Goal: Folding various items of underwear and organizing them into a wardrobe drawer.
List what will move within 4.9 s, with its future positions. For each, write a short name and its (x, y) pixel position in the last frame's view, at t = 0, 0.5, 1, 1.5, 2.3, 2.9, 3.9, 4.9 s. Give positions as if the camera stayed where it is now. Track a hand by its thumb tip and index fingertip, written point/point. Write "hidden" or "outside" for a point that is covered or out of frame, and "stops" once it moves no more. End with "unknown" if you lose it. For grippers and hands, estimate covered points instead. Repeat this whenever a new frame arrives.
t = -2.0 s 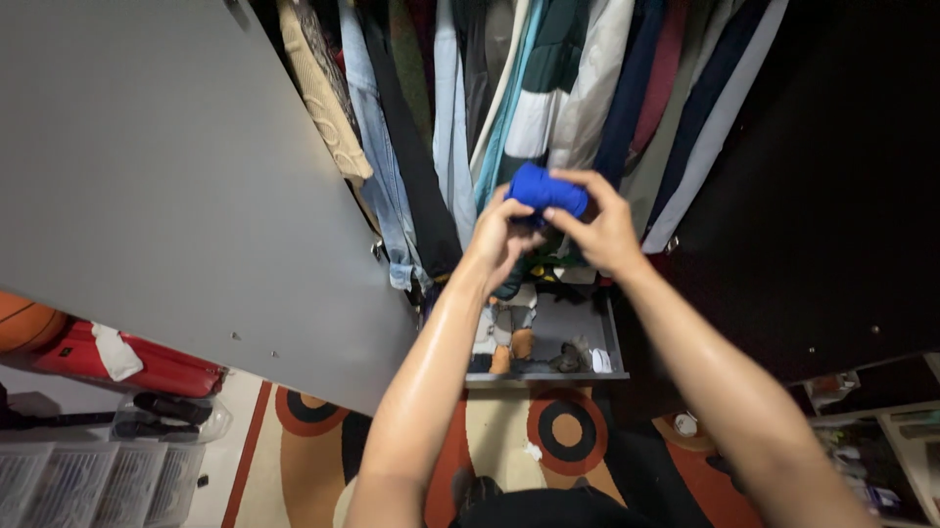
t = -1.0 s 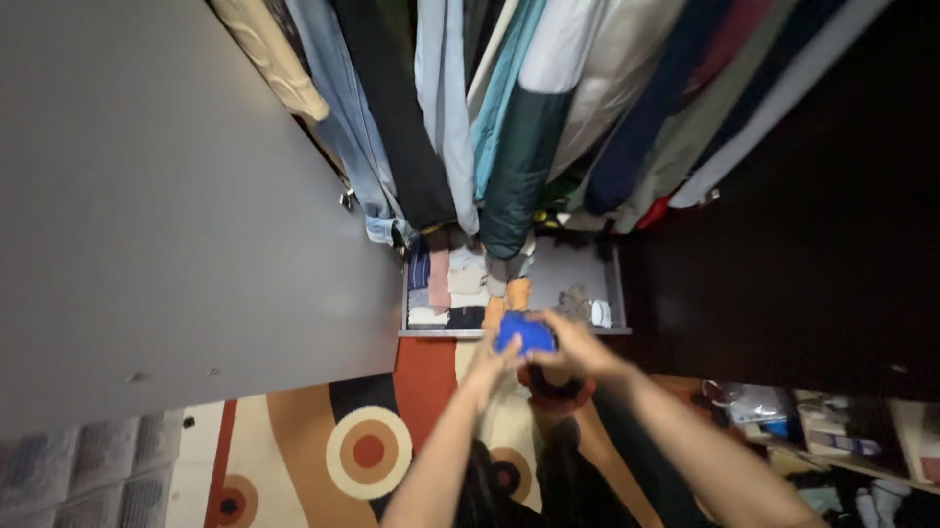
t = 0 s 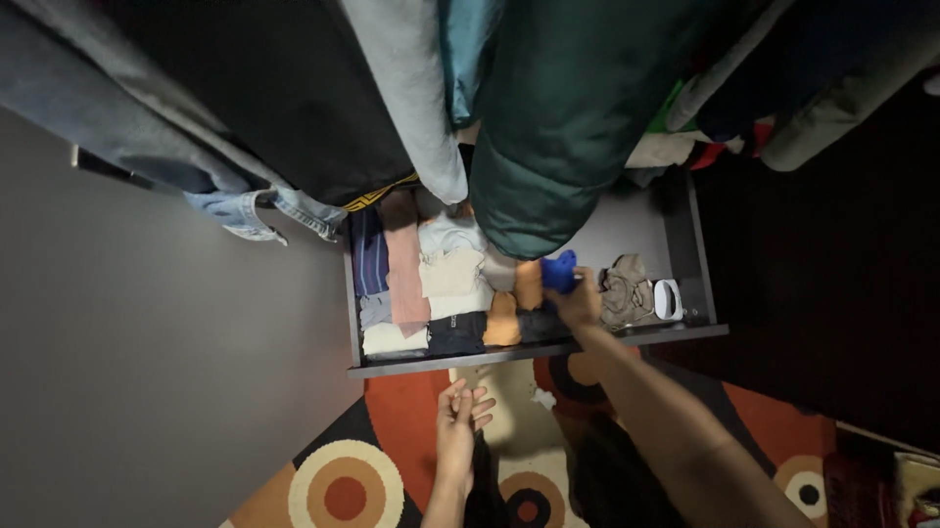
brownish-taupe underwear: (626, 290) (626, 290) (626, 280) (685, 263) hidden hidden hidden hidden
left hand: (463, 390)/(463, 380) (480, 384)/(481, 374) (484, 394)/(491, 391) (508, 444)/(515, 437) unknown
right hand: (543, 291)/(574, 268) (528, 299)/(555, 258) (596, 312)/(611, 273) (729, 277)/(720, 267) unknown

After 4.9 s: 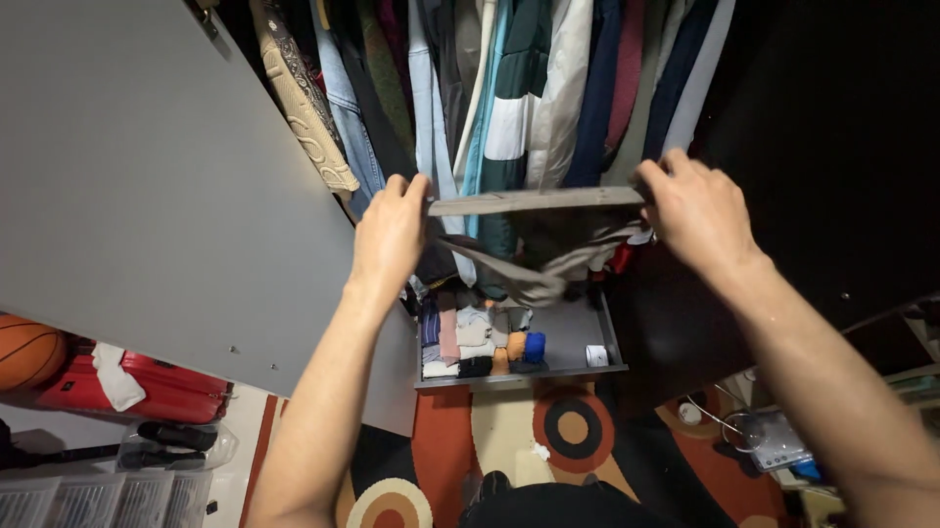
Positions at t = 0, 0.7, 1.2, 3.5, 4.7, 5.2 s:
brownish-taupe underwear: (536, 242) (519, 237) (563, 294) hidden hidden hidden
slate gray underwear: hidden hidden hidden hidden (552, 299) (556, 253)
left hand: (412, 216)/(420, 188) (357, 228)/(365, 208) (573, 264)/(566, 205) (486, 383)/(484, 383) (497, 346)/(497, 338) (558, 264)/(549, 252)
right hand: (645, 205)/(643, 174) (670, 215)/(659, 194) (582, 237)/(560, 211) (628, 425)/(621, 429) (568, 301)/(559, 304) (584, 256)/(571, 253)

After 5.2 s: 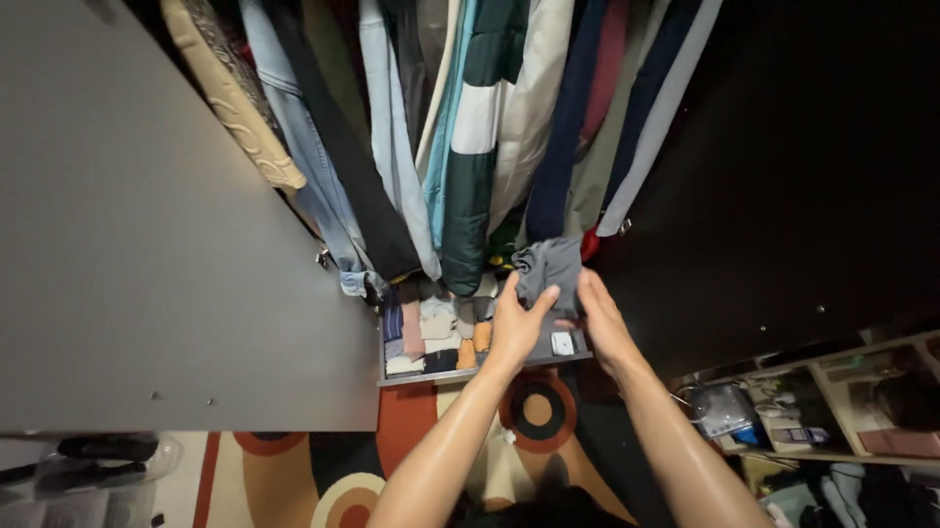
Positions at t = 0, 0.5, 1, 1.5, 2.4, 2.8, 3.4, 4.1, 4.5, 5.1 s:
slate gray underwear: (548, 273) (522, 236) (513, 231) (505, 230) (496, 239) (463, 245) (473, 260) (502, 258) (517, 257) (492, 290)
left hand: (554, 287)/(539, 270) (501, 225)/(492, 216) (513, 231)/(486, 216) (514, 231)/(502, 221) (483, 237)/(493, 230) (481, 236)/(495, 239) (465, 251)/(493, 252) (510, 245)/(509, 238) (505, 242)/(516, 240) (495, 273)/(502, 272)
right hand: (583, 276)/(564, 270) (581, 229)/(559, 235) (545, 230)/(545, 211) (526, 269)/(527, 228) (506, 276)/(522, 235) (505, 303)/(498, 264) (490, 285)/(491, 256) (528, 304)/(522, 262) (532, 293)/(545, 247) (520, 334)/(506, 293)

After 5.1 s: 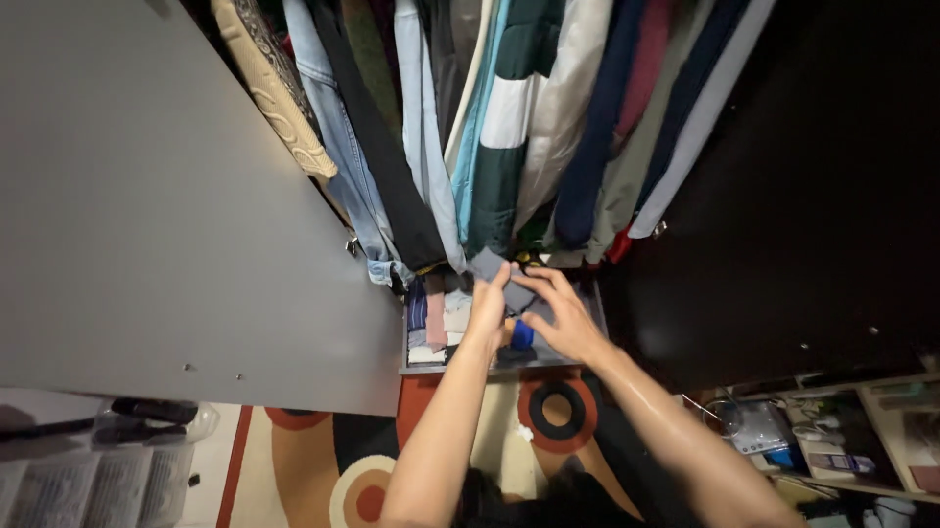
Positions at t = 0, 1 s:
slate gray underwear: (501, 279) (516, 339)
left hand: (505, 263)/(513, 262) (471, 375)/(472, 374)
right hand: (525, 321)/(513, 282) (513, 343)/(521, 343)

